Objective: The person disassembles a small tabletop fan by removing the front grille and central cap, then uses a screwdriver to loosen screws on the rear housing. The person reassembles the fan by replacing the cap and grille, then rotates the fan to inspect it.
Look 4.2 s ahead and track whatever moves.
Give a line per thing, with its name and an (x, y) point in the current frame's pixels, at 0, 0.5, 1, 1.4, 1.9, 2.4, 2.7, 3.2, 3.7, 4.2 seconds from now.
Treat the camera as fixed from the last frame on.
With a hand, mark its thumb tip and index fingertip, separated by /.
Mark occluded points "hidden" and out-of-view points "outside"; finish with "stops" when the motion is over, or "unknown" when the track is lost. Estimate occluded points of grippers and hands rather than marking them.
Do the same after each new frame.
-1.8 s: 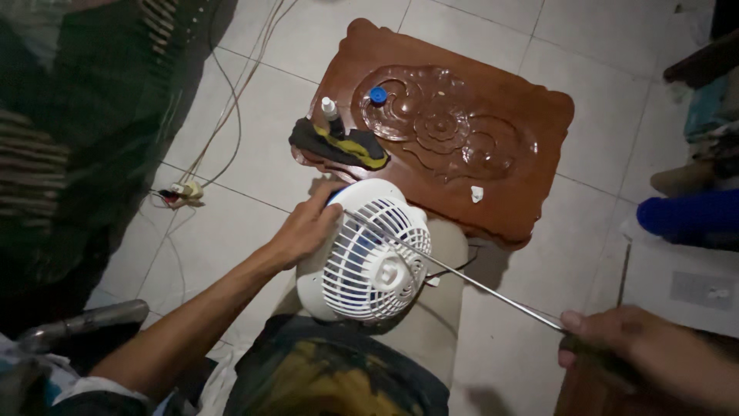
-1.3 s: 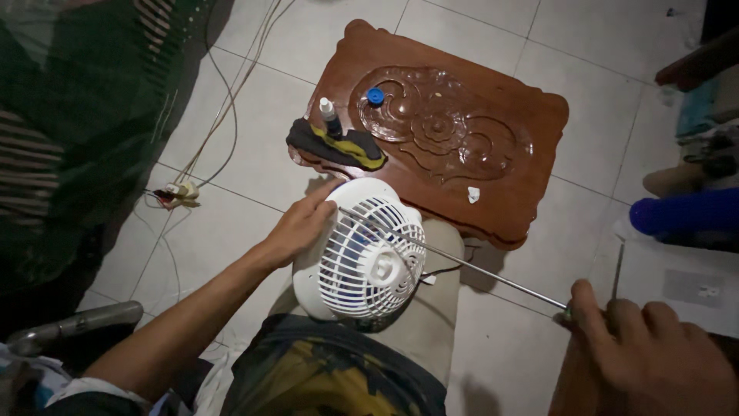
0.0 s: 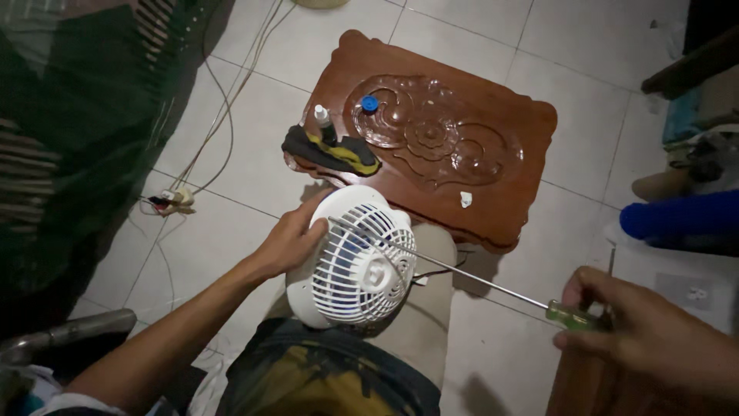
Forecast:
long screwdriver with green handle: (476, 277) (467, 294) (479, 271) (475, 278) (469, 289) (519, 247) (497, 248) (497, 253) (492, 262) (488, 269)
left hand: (324, 221)/(332, 189) (326, 222)/(335, 189) (323, 220)/(332, 190) (324, 219)/(332, 189) (324, 222)/(330, 190) (335, 200)/(337, 187) (358, 202)/(363, 210) (333, 205)/(350, 191) stops
right hand: (554, 328)/(570, 310) (539, 328)/(554, 361) (572, 336)/(578, 299) (547, 336)/(566, 311) (534, 323)/(550, 341) (601, 301)/(605, 290) (568, 293)/(580, 278) (560, 297)/(578, 280) (561, 312)/(575, 294) (552, 320)/(566, 316)

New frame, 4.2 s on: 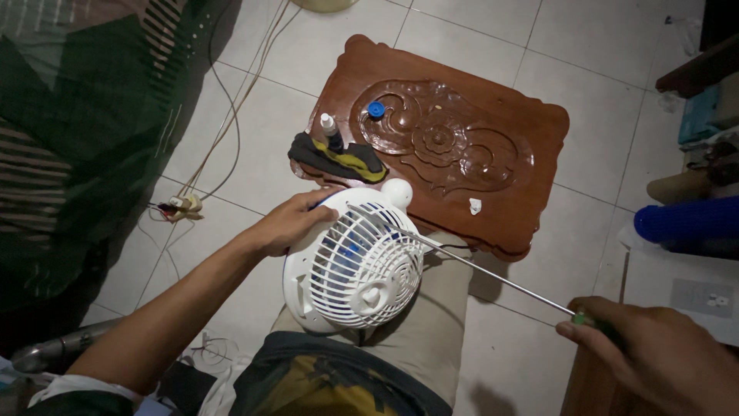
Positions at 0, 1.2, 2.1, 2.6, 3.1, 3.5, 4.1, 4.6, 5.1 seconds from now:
blue and white cartoon table fan: (354, 260) (365, 272) (369, 276) (372, 272) (368, 273) (368, 270) (371, 277) stops
long screwdriver with green handle: (499, 278) (505, 279) (505, 269) (495, 276) (506, 267) (496, 278) (505, 286) (508, 264) (515, 269)
left hand: (335, 216)/(350, 197) (351, 240)/(361, 206) (352, 240)/(357, 202) (352, 238)/(362, 198) (350, 237)/(359, 199) (349, 234)/(357, 198) (354, 241)/(364, 205) (353, 236)/(365, 199) (357, 242)/(366, 202)
right hand: (567, 333)/(581, 328) (594, 337)/(599, 319) (590, 315)/(603, 297) (569, 305)/(567, 321) (597, 308)/(599, 286) (575, 329)/(581, 316) (566, 310)/(567, 332) (599, 307)/(606, 284) (603, 323)/(612, 311)

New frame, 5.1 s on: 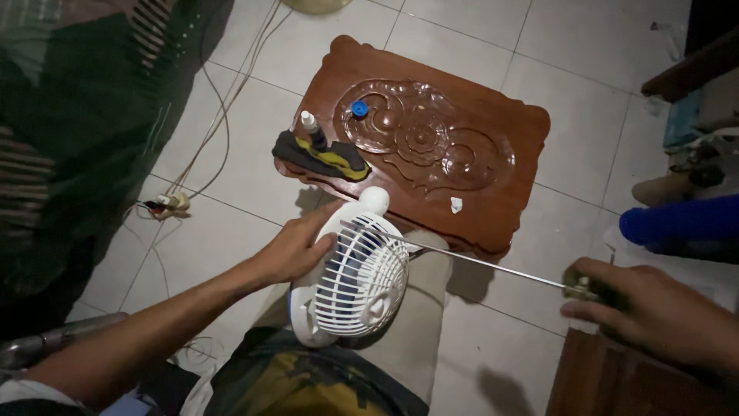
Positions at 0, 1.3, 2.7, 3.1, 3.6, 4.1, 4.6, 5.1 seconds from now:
blue and white cartoon table fan: (349, 273) (352, 256) (416, 140) (432, 109) (445, 115) (445, 112) (452, 103) (448, 109)
long screwdriver with green handle: (487, 263) (418, 219) (503, 155) stops
small crumpled white scrap: (456, 205) (456, 205) (456, 205) (456, 205) (456, 205) (483, 193) (509, 183) (512, 173)
left hand: (331, 238)/(341, 198) (303, 242)/(317, 245) (382, 116)/(377, 76) (410, 81)/(404, 50) (423, 85)/(414, 55) (425, 80)/(422, 50) (430, 75)/(424, 44) (425, 83)/(421, 52)
right hand: (569, 314)/(579, 303) (410, 287)/(407, 270) (484, 194)/(489, 204) (476, 203)/(493, 202) (456, 207)/(458, 207) (507, 188)/(510, 189) (511, 195)/(510, 197) (510, 191)/(515, 176)

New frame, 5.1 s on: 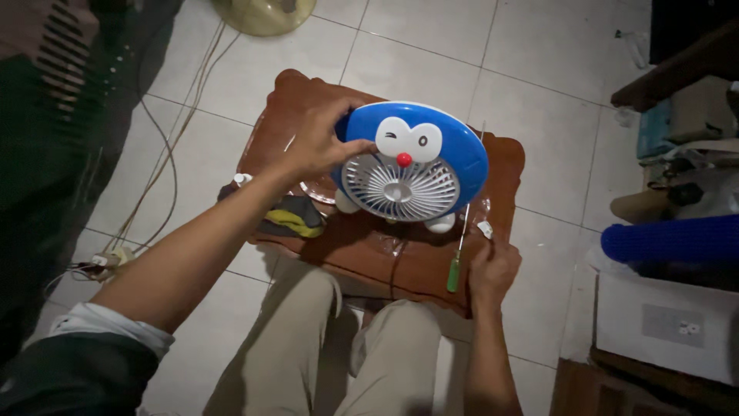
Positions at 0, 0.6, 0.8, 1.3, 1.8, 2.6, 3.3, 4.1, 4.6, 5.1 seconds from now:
blue and white cartoon table fan: (409, 163) (401, 157) (403, 162) (412, 180) (417, 182) (417, 182) (417, 182) (424, 169) (423, 146) (416, 134)
small round blue fan cap: (313, 149) (313, 149) (313, 149) (313, 149) (313, 149) (325, 195) (391, 236) (414, 224) (432, 187) (437, 185)
left hand: (375, 149)/(368, 113) (361, 142)/(353, 109) (363, 149)/(356, 112) (376, 190)/(373, 143) (325, 170)/(317, 151) (322, 197)/(318, 194) (380, 236)/(385, 231) (394, 164)/(392, 109) (406, 121)/(394, 90) (398, 131)/(385, 94)
right hand: (486, 244)/(489, 226) (404, 246)/(409, 253) (437, 249)/(438, 252) (448, 257)/(450, 250) (423, 253)/(436, 246) (352, 246)/(361, 227) (376, 242)/(400, 232) (402, 230)/(425, 219) (421, 197)/(445, 179) (430, 200)/(449, 183)

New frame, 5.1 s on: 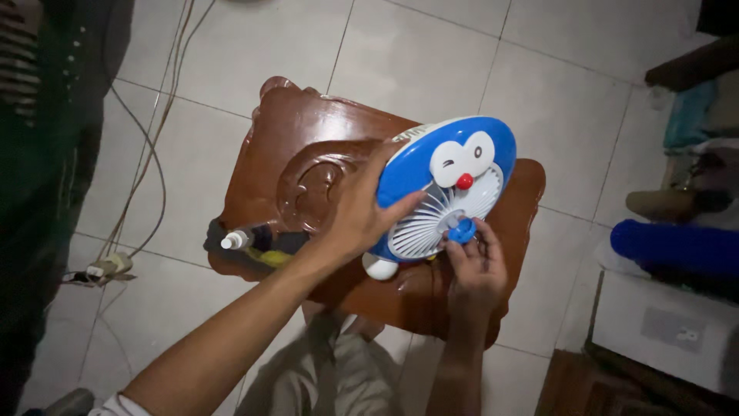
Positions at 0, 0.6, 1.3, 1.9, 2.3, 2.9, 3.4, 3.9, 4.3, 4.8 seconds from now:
small round blue fan cap: (462, 230) (463, 209) (470, 206) (472, 201) (469, 203) (464, 204) (464, 203) (465, 199) (468, 195) (459, 204)
left hand: (420, 197)/(404, 145) (430, 202)/(411, 149) (422, 199)/(397, 148) (422, 201)/(399, 149) (421, 199)/(396, 149) (418, 199)/(392, 146) (417, 202)/(393, 151) (417, 199)/(392, 146) stops
right hand: (452, 246)/(474, 222) (449, 234)/(474, 212) (444, 221)/(461, 214) (451, 219)/(468, 211) (446, 231)/(464, 211) (442, 226)/(462, 210) (449, 223)/(458, 215) (448, 223)/(460, 211) (440, 224)/(461, 205) (437, 222)/(451, 219)

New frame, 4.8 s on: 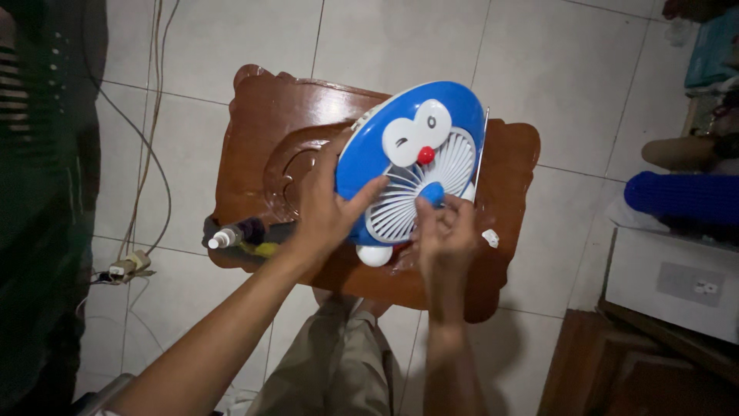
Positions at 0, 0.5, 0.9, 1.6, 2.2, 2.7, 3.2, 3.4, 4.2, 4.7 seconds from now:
blue and white cartoon table fan: (410, 166) (411, 166) (411, 168) (399, 162) (408, 144) (405, 136) (412, 144) (417, 159) (414, 225) (401, 245)
small round blue fan cap: (431, 194) (430, 196) (430, 197) (407, 195) (406, 162) (403, 141) (401, 183) (400, 210) hidden hidden
left hand: (385, 182)/(355, 133) (382, 182)/(352, 132) (382, 182)/(354, 131) (357, 163)/(338, 114) (365, 86)/(361, 64) (348, 83)/(351, 69) (342, 131)/(335, 95) (341, 175)/(331, 120) (305, 262)/(313, 242) (314, 301)/(312, 308)
right hand: (421, 204)/(437, 198) (422, 206)/(443, 189) (420, 204)/(440, 194) (432, 213)/(438, 199) (484, 153)/(477, 144) (478, 137)/(470, 138) (537, 163)/(506, 150) (556, 187)/(510, 168) (569, 219)/(515, 249) (524, 237)/(493, 190)

